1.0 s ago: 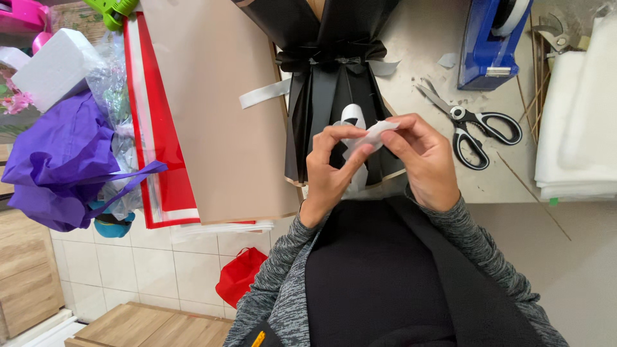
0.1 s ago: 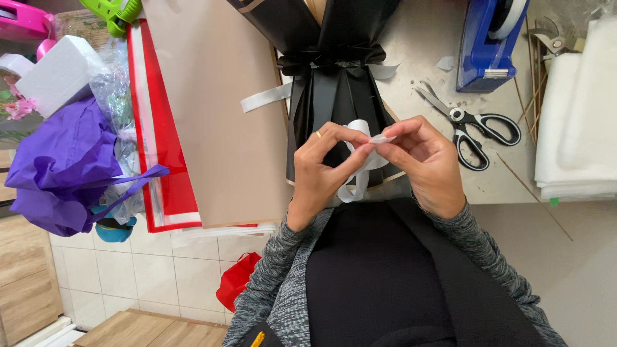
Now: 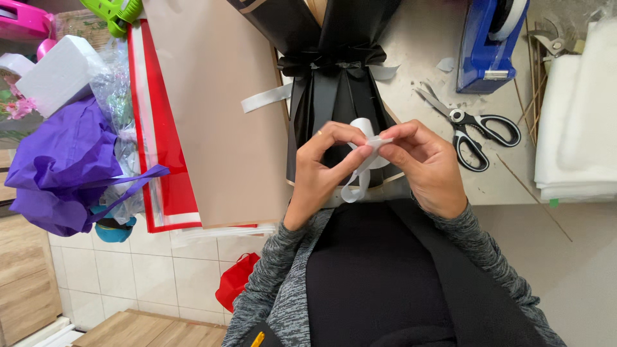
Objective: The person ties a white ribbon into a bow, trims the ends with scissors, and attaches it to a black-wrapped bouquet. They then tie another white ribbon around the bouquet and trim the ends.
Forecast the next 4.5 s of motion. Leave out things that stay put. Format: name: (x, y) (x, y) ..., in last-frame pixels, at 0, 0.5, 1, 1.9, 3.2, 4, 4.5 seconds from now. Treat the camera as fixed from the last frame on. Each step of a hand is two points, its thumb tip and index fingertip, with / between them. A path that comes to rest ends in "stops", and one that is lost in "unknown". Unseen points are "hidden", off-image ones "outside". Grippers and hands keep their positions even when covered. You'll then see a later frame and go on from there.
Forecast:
black and white scissors: (467, 124) (467, 124) (467, 124) (467, 124) (426, 153) (397, 157) (404, 157)
left hand: (370, 151)/(368, 148) (377, 168)/(375, 144) (380, 165)/(377, 152) (392, 160)/(392, 149) (362, 116)/(360, 118) (380, 128)/(377, 125) (389, 129)/(387, 122)
right hand: (381, 153)/(386, 141) (377, 159)/(379, 156) (380, 154)/(395, 129) (397, 154)/(403, 146) (419, 189)/(436, 158) (381, 184)/(411, 165) (388, 178)/(418, 170)

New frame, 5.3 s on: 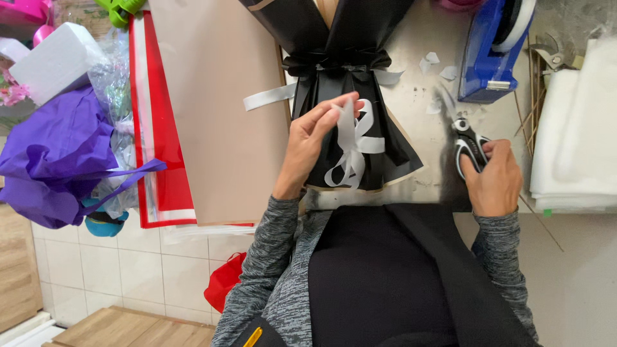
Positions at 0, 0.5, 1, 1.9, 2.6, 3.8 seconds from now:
white ribbon bow: (353, 145) (357, 136) (367, 135) (376, 144) (367, 142) (359, 172)
left hand: (339, 116)/(355, 106) (331, 134)/(338, 138) (361, 158)/(350, 137) (353, 154)/(351, 150) (370, 148)/(360, 135) (353, 179)/(349, 169)
right hand: (464, 161)/(488, 154) (463, 149)/(481, 136) (366, 129)/(378, 112) (381, 138)/(387, 132) (372, 145)/(382, 136) (370, 171)/(372, 165)

